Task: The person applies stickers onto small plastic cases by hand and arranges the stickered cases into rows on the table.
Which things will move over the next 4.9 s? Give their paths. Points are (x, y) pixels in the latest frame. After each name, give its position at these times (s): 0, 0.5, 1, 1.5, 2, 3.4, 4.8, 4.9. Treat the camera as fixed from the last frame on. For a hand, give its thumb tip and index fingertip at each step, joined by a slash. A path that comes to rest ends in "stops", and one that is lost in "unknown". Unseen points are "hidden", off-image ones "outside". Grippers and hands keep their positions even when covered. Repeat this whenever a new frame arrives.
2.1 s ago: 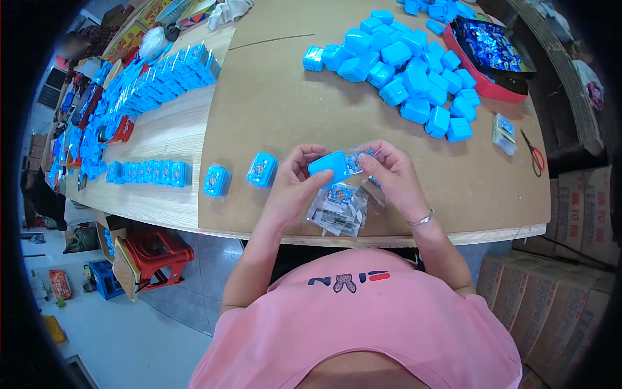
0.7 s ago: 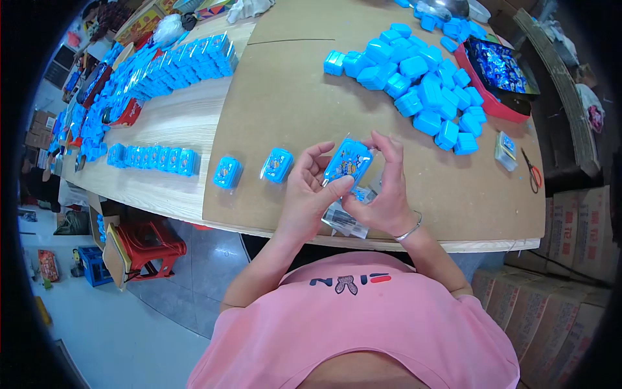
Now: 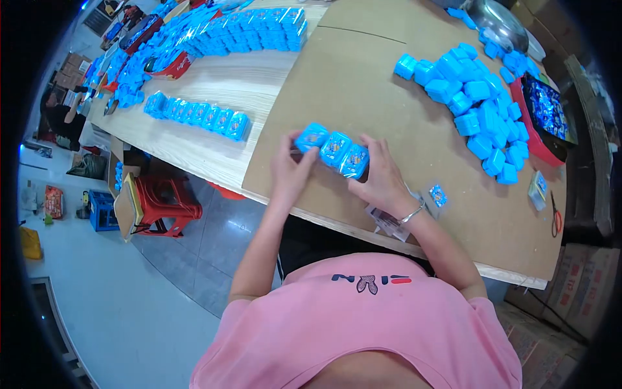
blue plastic case: (355, 161) (344, 161) (184, 110) (172, 106) stops
blue case with printed wrapper: (335, 150) (328, 149) (171, 109) (163, 105) stops
blue case with printed wrapper: (312, 139) (307, 141) (159, 109) (154, 103) (160, 103) stops
clear printed label sleeve: (356, 161) (340, 161) (180, 109) (169, 105) hidden hidden hidden hidden
clear printed label sleeve: (434, 197) (434, 197) (434, 197) (434, 197) (434, 197) (441, 197) (384, 181) (392, 187)
bunch of blue plastic cases: (449, 76) (449, 76) (449, 76) (449, 76) (455, 81) (417, 112) stops
left hand: (310, 150)/(299, 134) (312, 159)/(298, 137) (158, 122)/(157, 110) (153, 119)/(150, 107) (188, 128)/(181, 115) (351, 176)/(341, 152) (372, 188)/(373, 188) (382, 198)/(383, 195)
right hand: (355, 179)/(362, 139) (330, 172)/(328, 133) (183, 120)/(175, 96) (170, 114)/(167, 96) (414, 46)/(432, 36) (458, 188)/(461, 192) (398, 188)/(398, 180) (404, 192)/(403, 185)

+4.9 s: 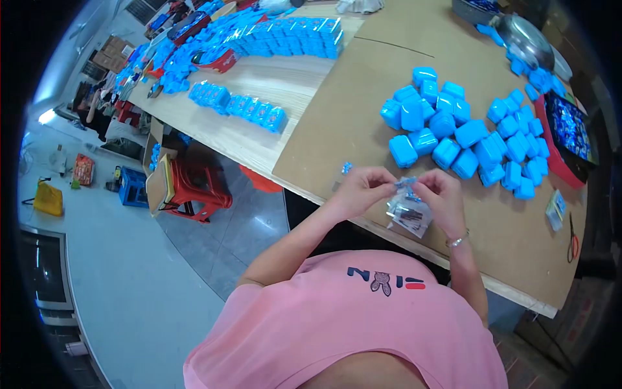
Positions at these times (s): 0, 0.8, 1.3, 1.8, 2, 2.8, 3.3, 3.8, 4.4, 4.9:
blue plastic case: (402, 151) (403, 162) (405, 157) (410, 167) (413, 167) (429, 170) (313, 144) stops
clear printed label sleeve: (405, 183) (438, 172) (434, 170) (431, 172) (428, 169) (429, 173) (313, 144) stops
blue plastic case: (392, 113) (392, 113) (392, 113) (392, 113) (392, 113) (392, 113) (392, 113) (392, 113) (392, 113) (373, 151)
clear printed label sleeve: (344, 172) (344, 172) (344, 172) (344, 172) (344, 172) (344, 172) (344, 172) (358, 162) (422, 151) (431, 159)
left hand: (394, 191)/(396, 189) (401, 161)/(395, 142) (408, 160)/(401, 143) (411, 177)/(406, 154) (414, 177)/(409, 154) (419, 182)/(415, 154) (306, 150)/(308, 144) (349, 173)/(349, 162) (400, 155)/(398, 146) (370, 163)/(368, 140)
right hand: (416, 189)/(416, 183) (442, 180)/(442, 175) (432, 178)/(432, 173) (433, 178)/(435, 168) (428, 180)/(441, 155) (415, 185)/(462, 141) (385, 183)/(388, 164) (373, 169)/(377, 165) (436, 168)/(437, 166) (442, 175)/(442, 171)

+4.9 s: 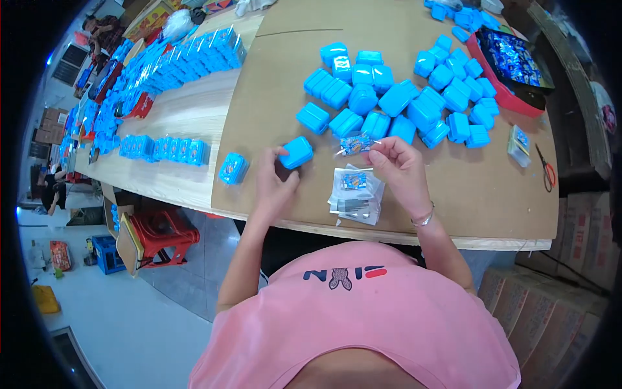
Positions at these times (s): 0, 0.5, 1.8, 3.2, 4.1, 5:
blue plastic case: (295, 153) (295, 153) (301, 173) (324, 164) (262, 187) (262, 187)
clear printed label sleeve: (356, 144) (335, 165) (332, 161) (322, 166) (260, 187) (260, 187)
clear printed label sleeve: hidden hidden hidden hidden (354, 181) (436, 176)
left hand: (295, 168)/(285, 145) (299, 169)/(293, 155) (297, 180)/(287, 164) (324, 177)/(310, 148) (317, 198)/(310, 168) (427, 179)/(426, 177)
right hand: (372, 157)/(371, 153) (339, 183)/(338, 180) (332, 173)/(330, 166) (321, 184)/(340, 129) (370, 182)/(372, 177) (440, 185)/(443, 173)

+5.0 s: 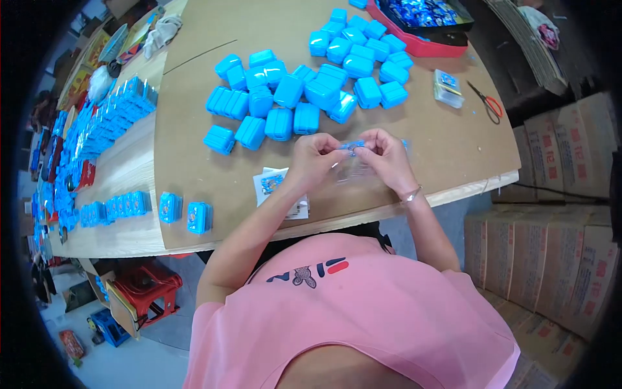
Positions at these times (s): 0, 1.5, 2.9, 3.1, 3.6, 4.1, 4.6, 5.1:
blue plastic case: (220, 139) (220, 139) (229, 159) (238, 165) (242, 168) (242, 170) (248, 171) (227, 213)
clear printed label sleeve: (352, 149) (279, 154) (259, 152) (259, 152) (261, 152) (245, 164) (242, 174) (221, 217)
left hand: (343, 156)/(342, 153) (265, 161)/(269, 155) (216, 167)/(216, 149) (224, 174)/(222, 155) (230, 184)/(221, 160) (242, 179)/(226, 148) (240, 191)/(223, 158) (161, 218)/(144, 211)
right hand: (360, 157)/(360, 144) (297, 163)/(296, 158) (264, 166)/(259, 155) (260, 161)/(259, 156) (262, 164)/(261, 147) (242, 188)/(232, 124) (243, 194)/(233, 126) (229, 227)/(210, 190)

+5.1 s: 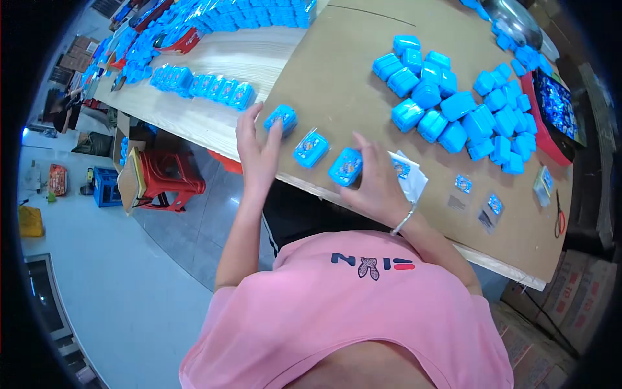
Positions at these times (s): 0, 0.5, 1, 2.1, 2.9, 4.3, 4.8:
blue plastic case: (281, 121) (291, 134) (252, 129) hidden hidden hidden hidden
clear printed label sleeve: (281, 121) (291, 134) (252, 129) hidden hidden hidden hidden
blue plastic case: (311, 150) (308, 149) (266, 139) hidden hidden hidden hidden
clear printed label sleeve: (310, 148) (309, 147) (269, 137) hidden hidden hidden hidden
blue plastic case: (347, 166) (327, 164) (286, 149) hidden hidden hidden hidden
clear printed label sleeve: (346, 167) (329, 164) (290, 150) hidden hidden hidden hidden
blue plastic case: (407, 115) (407, 115) (407, 115) (407, 109) (374, 118) (382, 118) (374, 118)
clear printed label sleeve: (462, 187) (462, 187) (462, 187) (462, 187) (458, 182) (435, 161) (422, 153)
left hand: (276, 125)/(260, 106) (292, 138)/(286, 125) (253, 137)/(245, 126) (306, 107)/(311, 83) (384, 125)/(386, 101) (416, 156)/(420, 155) (367, 123)/(365, 110)
right hand: (345, 180)/(355, 137) (328, 177)/(337, 137) (290, 165)/(287, 123) (391, 115)/(390, 112) (469, 180)/(475, 183) (457, 177)/(458, 175) (426, 163)/(427, 159)

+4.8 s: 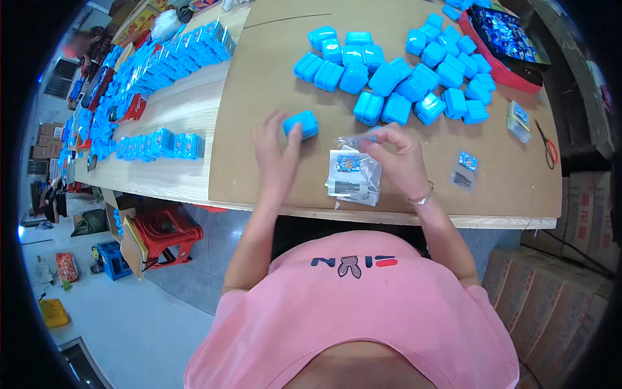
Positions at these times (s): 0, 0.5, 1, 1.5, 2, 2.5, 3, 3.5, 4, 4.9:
blue plastic case: (300, 126) (309, 133) (314, 134) (321, 144) (315, 138) (317, 139) (325, 149) (329, 142) (327, 137) (342, 135)
clear printed label sleeve: (362, 140) (344, 131) (351, 134) (359, 132) (354, 132) (355, 134) (355, 131) (346, 135) (340, 132) (342, 138)
left hand: (298, 133)/(292, 121) (304, 139)/(297, 128) (305, 138)/(297, 125) (312, 148)/(308, 132) (307, 147)/(304, 130) (311, 151)/(306, 131) (318, 163)/(314, 137) (326, 157)/(321, 118) (324, 152)/(316, 114) (343, 155)/(331, 128)
right hand: (364, 150)/(365, 145) (344, 149)/(350, 142) (350, 150)/(352, 140) (355, 135)/(349, 134) (355, 140)/(348, 143) (351, 145)/(346, 139) (351, 142)/(347, 130) (350, 152)/(356, 146) (351, 156)/(356, 130) (339, 163)/(370, 98)

